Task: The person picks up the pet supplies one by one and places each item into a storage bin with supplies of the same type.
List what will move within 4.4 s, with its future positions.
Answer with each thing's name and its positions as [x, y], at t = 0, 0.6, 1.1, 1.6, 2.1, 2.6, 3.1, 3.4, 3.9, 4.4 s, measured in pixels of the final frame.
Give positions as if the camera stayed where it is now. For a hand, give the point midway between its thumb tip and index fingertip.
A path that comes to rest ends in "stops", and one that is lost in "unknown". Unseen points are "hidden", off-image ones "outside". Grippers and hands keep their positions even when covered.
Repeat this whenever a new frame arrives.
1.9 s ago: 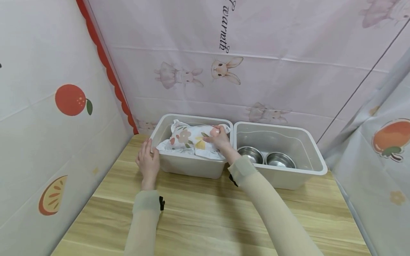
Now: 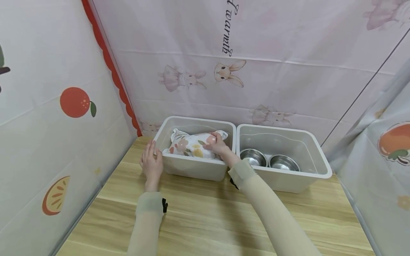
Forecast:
right hand: [204, 139] [204, 139] [206, 139] [208, 139] [209, 142] [210, 143] [210, 144] [208, 142] [211, 137] [215, 130]

